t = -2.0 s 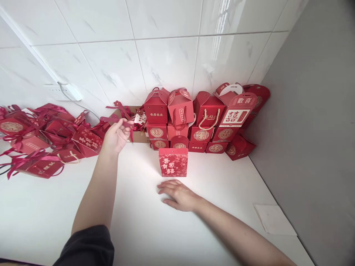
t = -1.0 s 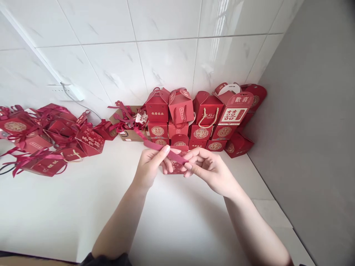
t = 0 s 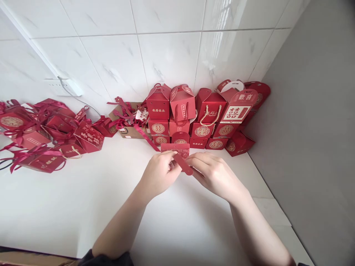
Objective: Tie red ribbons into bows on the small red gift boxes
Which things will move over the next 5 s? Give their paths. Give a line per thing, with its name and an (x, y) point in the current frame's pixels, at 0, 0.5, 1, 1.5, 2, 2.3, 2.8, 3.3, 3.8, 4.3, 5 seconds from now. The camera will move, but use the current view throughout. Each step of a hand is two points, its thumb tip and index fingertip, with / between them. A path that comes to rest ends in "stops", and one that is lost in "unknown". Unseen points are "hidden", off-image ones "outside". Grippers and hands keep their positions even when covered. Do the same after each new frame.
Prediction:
short dark red strap handle: (183, 163) (189, 162) (185, 139) (184, 162) (182, 190) stops
red satin ribbon: (145, 137) (145, 137) (145, 137) (144, 135) (157, 139) (181, 158) (188, 167) (188, 171) (190, 175) (191, 169) (177, 169)
left hand: (179, 164)/(179, 170) (185, 161)/(183, 172) (185, 162)/(184, 167) (146, 139)/(149, 139) (161, 142)/(158, 128) (188, 172)/(188, 140) (184, 170)/(189, 147) (184, 165)/(191, 153) (185, 167)/(189, 161) (184, 167)/(181, 164) (179, 153)/(172, 170)
right hand: (189, 167)/(186, 168) (196, 167)/(192, 172) (196, 160)/(193, 161) (187, 185)/(183, 186) (180, 172)/(182, 178) (193, 159)/(188, 170) (192, 165)/(192, 174) (193, 166)/(192, 175) (194, 163)/(194, 174) (199, 159)/(200, 170) (178, 184)/(183, 185)

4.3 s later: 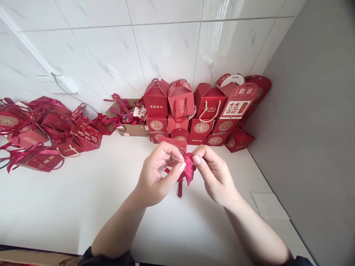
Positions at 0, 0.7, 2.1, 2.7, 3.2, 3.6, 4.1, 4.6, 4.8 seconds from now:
red satin ribbon: (188, 167) (174, 167) (194, 159) (198, 178) (201, 162) (188, 170) (178, 159) (186, 173) (187, 197)
left hand: (182, 164)/(179, 161) (177, 150)/(170, 167) (191, 173)/(194, 178) (192, 215)/(192, 221) (199, 185)/(204, 164) (189, 171)/(192, 154) (181, 159)/(180, 138) (186, 173)/(190, 148) (191, 192)/(200, 165)
right hand: (198, 156)/(198, 167) (176, 182)/(181, 183) (197, 149)/(188, 152) (208, 144)/(200, 144) (197, 156)/(193, 168) (199, 154)/(188, 168) (199, 161)/(194, 161) (210, 152)/(207, 151) (209, 147)/(208, 147)

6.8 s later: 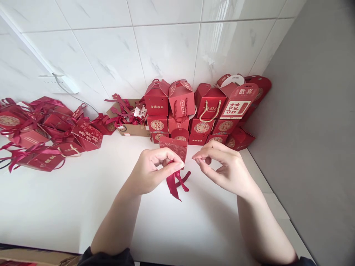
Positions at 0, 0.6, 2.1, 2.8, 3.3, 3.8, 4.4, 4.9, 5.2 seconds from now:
short dark red strap handle: (185, 178) (185, 178) (185, 178) (185, 178) (185, 178) (185, 178) (185, 178) (180, 183) (172, 182)
red satin ribbon: (174, 183) (175, 182) (190, 170) (188, 176) (160, 151) (100, 153) stops
small red floral gift box: (174, 148) (174, 148) (174, 148) (174, 148) (174, 148) (174, 148) (174, 158) (173, 161) (172, 161)
left hand: (181, 164)/(181, 169) (182, 164)/(180, 163) (185, 170)/(179, 179) (173, 188)/(175, 194) (80, 130)/(89, 133) unknown
right hand: (201, 161)/(196, 162) (215, 218)/(221, 225) (195, 167)/(202, 178) (202, 164)/(212, 176) (217, 155)/(220, 165) (199, 156)/(200, 160) (200, 171)/(190, 170) (195, 175)/(190, 180) (195, 169)/(190, 173)

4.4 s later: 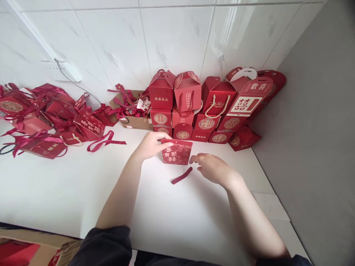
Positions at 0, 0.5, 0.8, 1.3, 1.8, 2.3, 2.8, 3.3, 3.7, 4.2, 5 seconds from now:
short dark red strap handle: (183, 177) (183, 177) (179, 176) hidden hidden hidden hidden (201, 144) (205, 135) hidden (202, 142)
left hand: (173, 143)/(173, 143) (170, 146)/(173, 144) (174, 140)/(177, 141) (182, 142)/(191, 131) (192, 156)/(195, 160) (187, 156)/(194, 156) (187, 150)/(193, 156) (182, 153)/(190, 147) (183, 152)/(190, 146) (185, 152)/(196, 143) (183, 150)/(190, 143)
right hand: (201, 167)/(191, 166) (196, 171)/(191, 176) (197, 165)/(192, 169) (218, 149)/(213, 147) (203, 162)/(202, 158) (197, 162)/(196, 161) (191, 157)/(191, 154) (188, 156)/(191, 154) (193, 154)/(192, 151) stops

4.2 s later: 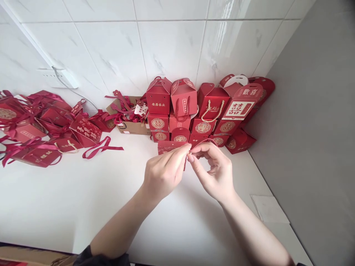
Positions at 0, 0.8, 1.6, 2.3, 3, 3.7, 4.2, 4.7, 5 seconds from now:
short dark red strap handle: (202, 142) (199, 145) (197, 158) (196, 179) (191, 163) (187, 176) (191, 167) (195, 172) (199, 185)
left hand: (183, 157)/(193, 147) (181, 154)/(187, 147) (189, 162)/(188, 162) (188, 182)/(186, 177) (191, 164)/(195, 151) (186, 158)/(195, 151) (186, 157)/(194, 145) (189, 162)/(190, 159) (192, 172)/(187, 168)
right hand: (190, 157)/(192, 154) (192, 156)/(189, 155) (196, 159)/(191, 160) (195, 178)/(193, 179) (199, 161)/(195, 163) (198, 157)/(195, 158) (196, 155)/(192, 154) (200, 161)/(196, 162) (198, 167)/(195, 169)

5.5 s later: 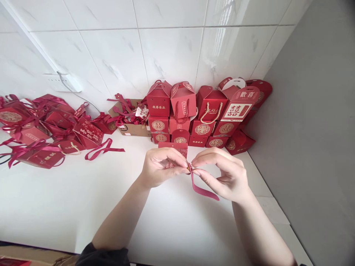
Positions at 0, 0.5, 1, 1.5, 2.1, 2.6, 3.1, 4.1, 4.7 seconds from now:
short dark red strap handle: (199, 189) (192, 169) (190, 193) (187, 169) (175, 179) (166, 176) (176, 163) (175, 139) (194, 141)
left hand: (190, 172)/(186, 169) (188, 162)/(194, 155) (192, 166)/(194, 172) (190, 161)/(190, 169) (182, 161)/(181, 170) (181, 158)/(182, 165) (180, 167)/(179, 169) (167, 140)/(164, 139) (171, 152)/(174, 140)
right hand: (197, 170)/(195, 170) (198, 163)/(195, 163) (195, 168)/(191, 162) (194, 162)/(196, 162) (190, 160)/(185, 158) (187, 161)/(177, 155) (188, 161)/(187, 162) (187, 162)/(185, 163) (192, 146)/(196, 152)

